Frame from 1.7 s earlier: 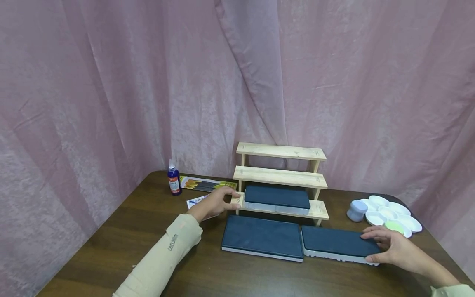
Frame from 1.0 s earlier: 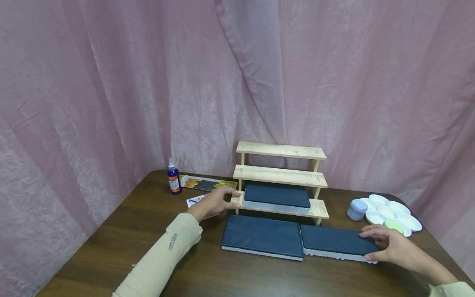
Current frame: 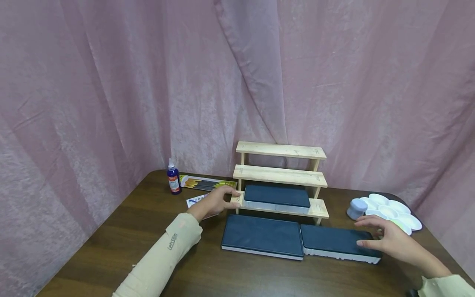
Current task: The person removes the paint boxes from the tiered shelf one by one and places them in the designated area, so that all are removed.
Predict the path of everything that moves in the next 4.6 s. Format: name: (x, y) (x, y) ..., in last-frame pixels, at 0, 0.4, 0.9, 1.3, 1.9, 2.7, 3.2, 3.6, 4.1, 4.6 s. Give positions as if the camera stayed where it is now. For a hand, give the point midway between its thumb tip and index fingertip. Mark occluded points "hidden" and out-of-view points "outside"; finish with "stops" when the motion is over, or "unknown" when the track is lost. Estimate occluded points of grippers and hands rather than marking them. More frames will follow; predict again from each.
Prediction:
right hand: (352, 232) (343, 225) (329, 213) (318, 209) (303, 204) (295, 204) (294, 203) stops

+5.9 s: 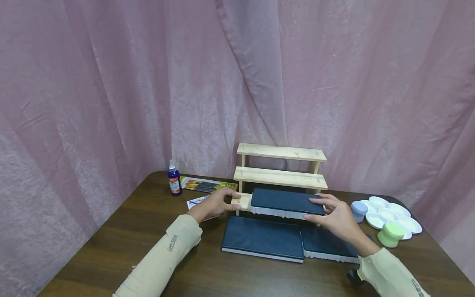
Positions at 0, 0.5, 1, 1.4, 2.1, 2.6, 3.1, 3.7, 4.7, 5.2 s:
dark teal-lidded paint box: (287, 203) (288, 211) (286, 221) (282, 227) (276, 245) (272, 256) (269, 263) (266, 267) (265, 272) (266, 271)
right hand: (304, 206) (306, 213) (305, 222) (301, 228) (296, 245) (292, 256) (290, 262) (288, 266) (289, 271) (289, 272)

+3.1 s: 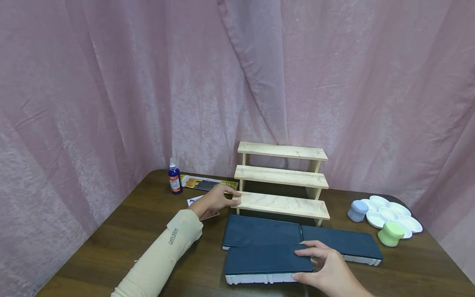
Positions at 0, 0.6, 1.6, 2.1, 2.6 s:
dark teal-lidded paint box: (269, 262) (267, 266) (266, 271) stops
right hand: (290, 261) (289, 265) (289, 270) stops

